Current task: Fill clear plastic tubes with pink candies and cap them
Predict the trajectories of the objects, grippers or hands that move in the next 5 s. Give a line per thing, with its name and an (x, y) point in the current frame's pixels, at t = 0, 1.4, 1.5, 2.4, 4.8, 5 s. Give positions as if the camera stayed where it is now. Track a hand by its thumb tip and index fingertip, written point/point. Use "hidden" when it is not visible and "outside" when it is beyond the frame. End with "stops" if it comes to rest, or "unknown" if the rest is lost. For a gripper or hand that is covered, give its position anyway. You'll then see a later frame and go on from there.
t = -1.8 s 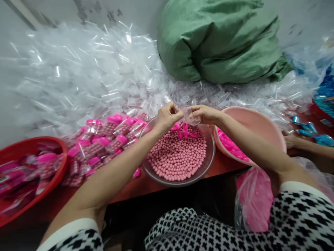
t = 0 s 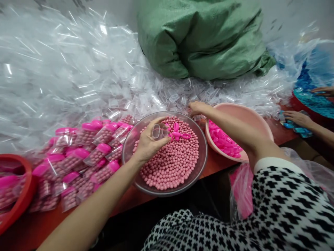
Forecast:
clear plastic tube: (157, 131) (154, 123) (150, 125) (139, 153) hidden hidden
clear plastic tube: (164, 131) (162, 122) (158, 123) (154, 152) hidden hidden
clear plastic tube: hidden (169, 122) (166, 123) (164, 153) hidden hidden
left hand: (173, 137)/(166, 118) (174, 127)/(165, 108) (171, 129)/(161, 109) (166, 168)/(157, 127) (179, 140)/(173, 127) (156, 138)/(158, 128)

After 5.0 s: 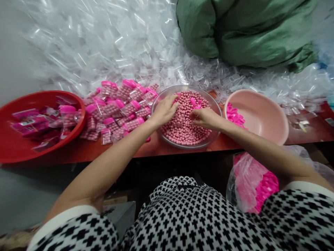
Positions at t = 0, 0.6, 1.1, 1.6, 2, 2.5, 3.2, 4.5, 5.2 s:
clear plastic tube: hidden (183, 117) (185, 117) (185, 114) (187, 116) (185, 116) (184, 119) (180, 116) (130, 101)
pink flip-top cap: (195, 103) (195, 103) (197, 106) (199, 110) (197, 112) (190, 114) (188, 112) (184, 111) (135, 92)
left hand: (178, 104)/(180, 98) (179, 120)/(184, 112) (191, 119)/(191, 113) (191, 115)/(189, 110) (192, 116)/(190, 113) (190, 116)/(189, 114) (187, 120)/(191, 118) (187, 116)/(184, 117) (135, 98)/(131, 90)
right hand: (192, 124)/(190, 120) (182, 118)/(187, 118) (190, 121)/(187, 113) (201, 112)/(204, 112) (202, 117)/(203, 116) (189, 117)/(189, 116) (192, 119)/(190, 118) (179, 124)/(182, 104) (200, 102)/(199, 99)

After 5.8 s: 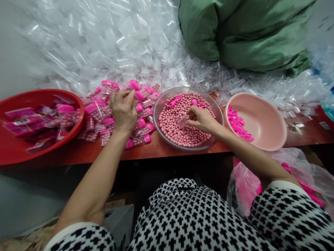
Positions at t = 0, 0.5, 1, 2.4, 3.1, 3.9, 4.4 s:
clear plastic tube: (183, 122) (189, 119) (191, 120) (183, 114) (186, 118) (187, 121) (188, 124)
pink flip-top cap: hidden hidden hidden (192, 109) (191, 112) (191, 118) (192, 121)
left hand: (140, 100)/(138, 91) (192, 122)/(191, 118) (194, 124)/(192, 120) (188, 115)/(185, 109) (188, 120)/(190, 115) (189, 122)/(193, 119) (189, 125)/(195, 122)
right hand: (187, 122)/(187, 116) (190, 125)/(190, 116) (194, 125)/(192, 118) (197, 110)/(196, 108) (192, 121)/(196, 116) (194, 123)/(189, 120) (195, 126)/(189, 121)

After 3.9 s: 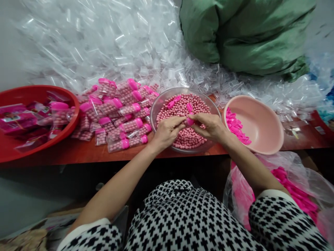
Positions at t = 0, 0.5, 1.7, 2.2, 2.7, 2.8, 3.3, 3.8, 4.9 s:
clear plastic tube: (185, 123) (186, 126) (186, 124) (167, 108) (112, 88) hidden hidden hidden hidden
clear plastic tube: hidden hidden hidden (179, 121) (179, 121) (179, 121) (182, 120) (187, 117) (181, 113)
pink flip-top cap: (189, 121) (190, 123) (189, 120) (172, 100) (116, 80) (115, 80) hidden hidden hidden
left hand: (187, 125)/(192, 122) (187, 127)/(193, 124) (184, 124)/(189, 119) (165, 106)/(167, 99) (118, 79)/(112, 77) (118, 82)/(114, 74) (177, 123)/(177, 117) (189, 123)/(184, 118) (184, 110)/(180, 109)
right hand: (192, 126)/(187, 122) (193, 128)/(188, 124) (189, 118)/(185, 122) (195, 101)/(187, 104) (188, 109)/(189, 104) (184, 116)/(184, 110) (187, 118)/(186, 118) (187, 123)/(184, 116) (192, 109)/(194, 107)

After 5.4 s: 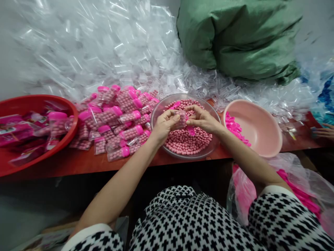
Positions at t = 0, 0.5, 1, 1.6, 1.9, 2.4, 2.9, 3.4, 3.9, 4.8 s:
clear plastic tube: (181, 121) (187, 123) (185, 125) (180, 122) (186, 128) (185, 125) (118, 104) hidden hidden hidden
clear plastic tube: hidden hidden hidden hidden hidden hidden (181, 123) (182, 121) (189, 123) (189, 125)
pink flip-top cap: (190, 128) (194, 121) (190, 122) (188, 115) (190, 123) (189, 119) (122, 97) stops
left hand: (185, 115)/(179, 114) (190, 123)/(186, 117) (187, 126)/(189, 120) (183, 120)/(182, 113) (186, 126)/(188, 123) (185, 123)/(188, 120) (124, 98)/(120, 93) (170, 113)/(167, 105) (192, 125)/(188, 121) (192, 130)/(190, 126)
right hand: (186, 122)/(185, 114) (193, 123)/(191, 117) (193, 125)/(187, 121) (202, 119)/(193, 112) (191, 121)/(185, 121) (181, 121)/(176, 124) (185, 124)/(186, 121) (184, 118)/(188, 114) (192, 128)/(192, 120) (194, 134)/(196, 126)

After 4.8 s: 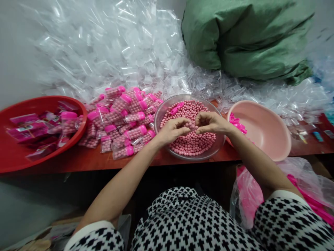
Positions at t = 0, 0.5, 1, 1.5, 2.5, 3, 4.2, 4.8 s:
clear plastic tube: (192, 125) (184, 118) (184, 118) (182, 119) (186, 123) (181, 123) (182, 121) (185, 122)
pink flip-top cap: (177, 108) (184, 111) (193, 115) (196, 111) (190, 119) (184, 119) (190, 111) (188, 115)
left hand: (194, 131)/(192, 126) (188, 120)/(187, 117) (188, 121)/(184, 116) (184, 122)/(183, 116) (187, 124)/(188, 118) (184, 125)/(184, 122) (184, 122)/(181, 108) (182, 123)/(179, 107)
right hand: (197, 135)/(198, 127) (174, 112)/(172, 111) (190, 110)/(188, 110) (195, 115)/(191, 107) (190, 122)/(186, 115) (183, 121)/(178, 119) (199, 112)/(194, 114) (188, 112)/(185, 115)

